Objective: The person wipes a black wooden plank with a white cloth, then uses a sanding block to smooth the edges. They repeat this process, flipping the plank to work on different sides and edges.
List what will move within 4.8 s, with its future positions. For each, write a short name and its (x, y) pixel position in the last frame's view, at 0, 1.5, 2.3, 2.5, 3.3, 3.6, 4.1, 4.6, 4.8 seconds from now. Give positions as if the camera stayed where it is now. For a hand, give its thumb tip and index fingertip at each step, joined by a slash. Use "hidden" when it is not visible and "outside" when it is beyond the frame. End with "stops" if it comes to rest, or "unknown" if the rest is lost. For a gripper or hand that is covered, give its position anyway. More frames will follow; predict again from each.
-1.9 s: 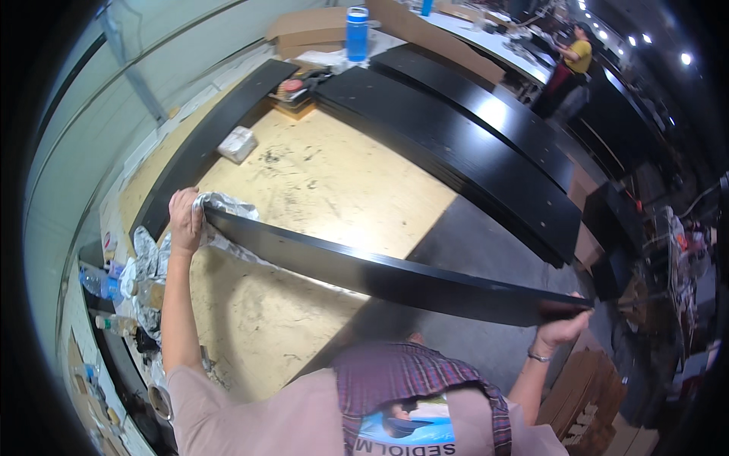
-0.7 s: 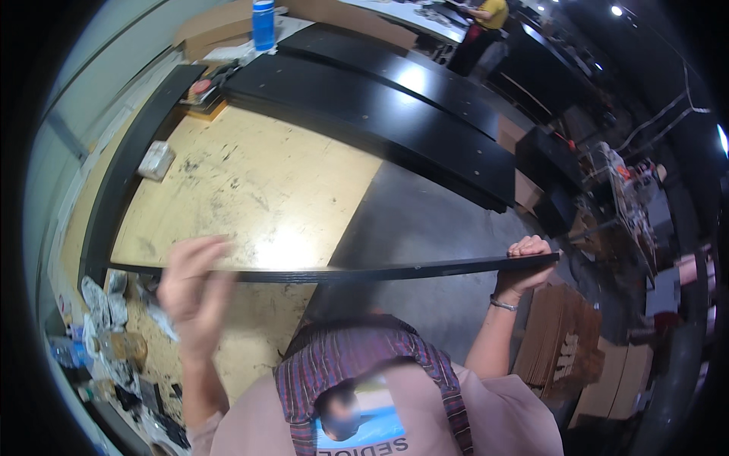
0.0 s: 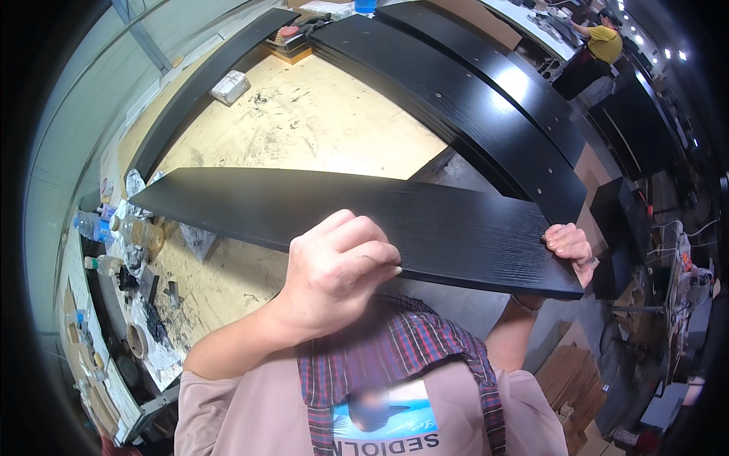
long black wooden plank: (364, 222) (342, 217) (310, 188) (323, 209) (357, 217) (360, 221) (346, 206) (330, 189) (331, 182)
left hand: (385, 268)/(390, 261) (390, 272)/(397, 252) (184, 289)/(187, 288) (210, 229)/(226, 227) (282, 213)/(277, 209) (291, 206)/(291, 203) (229, 306)/(230, 303) (176, 306)/(171, 304) (182, 301)/(173, 298)
right hand: (590, 262)/(559, 257) (571, 266)/(543, 268) (571, 252)/(558, 262) (568, 263)/(553, 272) (504, 302)/(501, 287) (494, 303)/(491, 292) (483, 293)/(479, 287) (479, 293)/(467, 293) (479, 294)/(466, 293)

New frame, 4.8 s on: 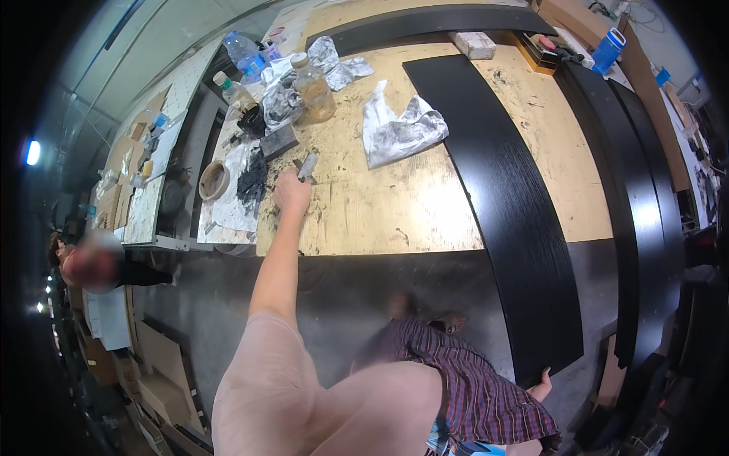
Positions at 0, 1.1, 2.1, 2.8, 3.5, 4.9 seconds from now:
long black wooden plank: (510, 192) (508, 221) (564, 250) (569, 249) (567, 247) (554, 229)
thin metal scraper blade: (306, 168) (473, 274) (579, 253) hidden hidden (574, 286)
left hand: (304, 181)/(295, 171) (465, 270)/(471, 267) (563, 254)/(571, 251) (575, 288)/(578, 293) (576, 290)/(577, 297) (556, 277)/(544, 282)
right hand: (548, 366)/(539, 358) (537, 390)/(547, 363) (549, 383)/(565, 373) (549, 380)/(567, 371) (549, 381)/(567, 373) (543, 384)/(562, 376)

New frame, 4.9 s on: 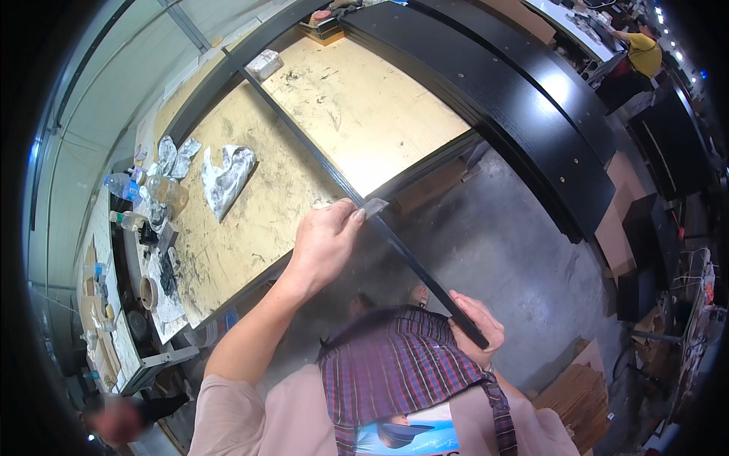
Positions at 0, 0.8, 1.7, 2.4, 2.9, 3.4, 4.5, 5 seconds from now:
thin metal scraper blade: (371, 209) (384, 237) (364, 220) (374, 221) (354, 190) (391, 246) (396, 226) (373, 205)
left hand: (357, 213)/(352, 224) (374, 238)/(362, 252) (350, 222)/(340, 236) (362, 229)/(352, 241) (339, 199)/(344, 189) (371, 241)/(376, 235) (374, 223)/(374, 219) (356, 210)/(357, 208)

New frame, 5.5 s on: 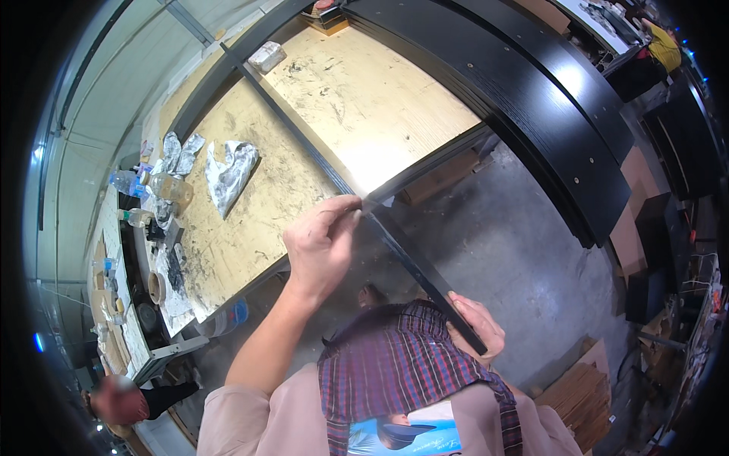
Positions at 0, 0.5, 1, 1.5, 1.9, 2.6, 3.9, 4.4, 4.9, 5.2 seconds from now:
long black wooden plank: (336, 177) (341, 176) (338, 179) (339, 169) (335, 152) (353, 179) (336, 183) (339, 172) (345, 144) (346, 147)
thin metal scraper blade: (368, 204) (391, 227) (367, 211) (359, 207) (388, 191) (417, 200) (367, 219) (284, 220) (244, 221) (244, 221)
left hand: (350, 218)/(355, 207) (370, 230)/(374, 222) (358, 225)/(360, 217) (372, 214)/(359, 194) (387, 211)/(383, 191) (395, 223)/(399, 213) (355, 215)/(350, 212) (318, 216)/(315, 216) (202, 237)/(202, 236) (184, 246)/(178, 241)
right hand: (449, 313)/(458, 303) (452, 313)/(461, 301) (451, 313)/(459, 304) (457, 311)/(467, 295) (460, 311)/(469, 294) (463, 323)/(471, 305) (449, 326)/(459, 308) (459, 318)/(467, 301) (489, 302)/(494, 283) (492, 311)/(498, 289)

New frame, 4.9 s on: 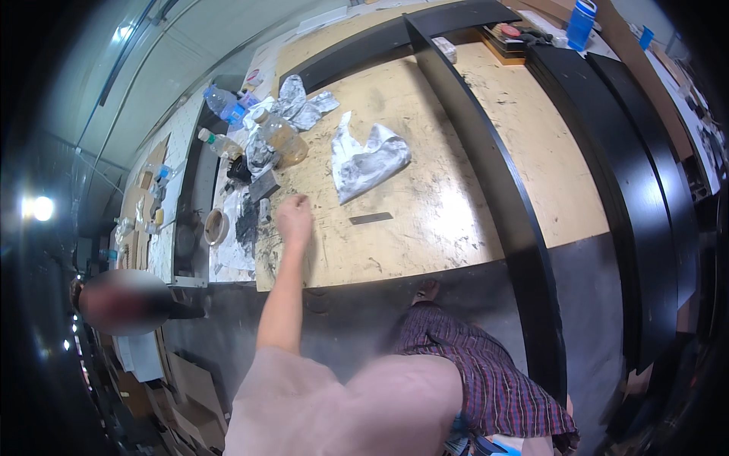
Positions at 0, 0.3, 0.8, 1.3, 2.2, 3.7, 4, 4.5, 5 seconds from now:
long black wooden plank: (507, 194) (502, 194) (498, 221) (519, 272) (519, 199) (555, 223) (544, 196) (544, 182) (547, 196)
stained white cloth: (368, 161) (368, 161) (368, 161) (368, 161) (375, 155) (482, 138) (402, 176) (401, 189) (401, 189)
dark gray sanding block: (264, 186) (271, 183) (315, 149) (562, 270) (292, 227) stops
clear bottle of yellowish liquid: (282, 138) (282, 138) (282, 138) (282, 138) (282, 138) (282, 138) (282, 138) (286, 132) (333, 152)
left hand: (306, 202)/(306, 200) (270, 193)/(265, 184) (324, 159)/(305, 136) (538, 275)/(550, 245) (362, 190)/(356, 179) (401, 68)/(413, 73) (357, 146)/(358, 147) (295, 141)/(267, 132) (328, 182)/(323, 147)
right hand: (556, 390)/(568, 377) (558, 399)/(570, 384) (533, 402)/(546, 393) (532, 399)/(545, 388) (564, 390)/(577, 379) (592, 375)/(599, 367) (592, 377)/(601, 370) (598, 389)/(611, 380) (589, 402)/(603, 393)

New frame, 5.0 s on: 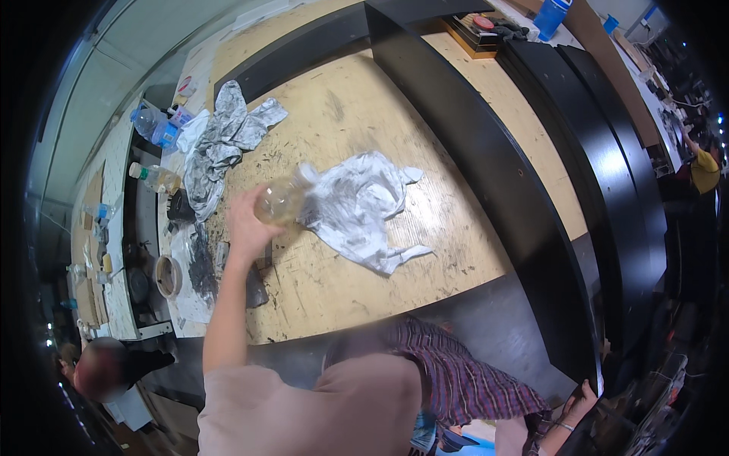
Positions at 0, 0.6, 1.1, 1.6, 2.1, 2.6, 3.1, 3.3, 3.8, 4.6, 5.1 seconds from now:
long black wooden plank: (513, 194) (508, 198) (509, 190) (506, 189) (508, 180) (492, 194) (516, 237) (555, 323) (573, 330) (579, 321) (580, 321)
stained white cloth: (359, 209) (359, 209) (359, 209) (359, 209) (359, 209) (364, 214) (570, 330) (540, 272) (552, 243) (556, 256) (558, 264)
clear bottle of yellowish liquid: (284, 199) (295, 224) (301, 226) (281, 217) (213, 181) (217, 186) (217, 186) hidden hidden hidden hidden
left hand: (280, 226)/(266, 186) (261, 228)/(275, 203) (269, 231)/(282, 206) (267, 234)/(261, 204) (234, 192)/(216, 183) (335, 219)/(333, 203) (582, 362)/(602, 362) (566, 316)/(588, 308) (566, 310)/(588, 308) (563, 245)/(579, 247) (575, 324)/(591, 322)
right hand: (583, 381)/(594, 370) (583, 379)/(592, 370) (584, 378)/(595, 368) (586, 375)/(595, 364) (589, 375)/(593, 367) (578, 379)/(590, 365) (571, 372)/(578, 361) (566, 379)/(575, 364) (572, 352)/(577, 342) (571, 344)/(579, 334) (573, 357)/(578, 349)

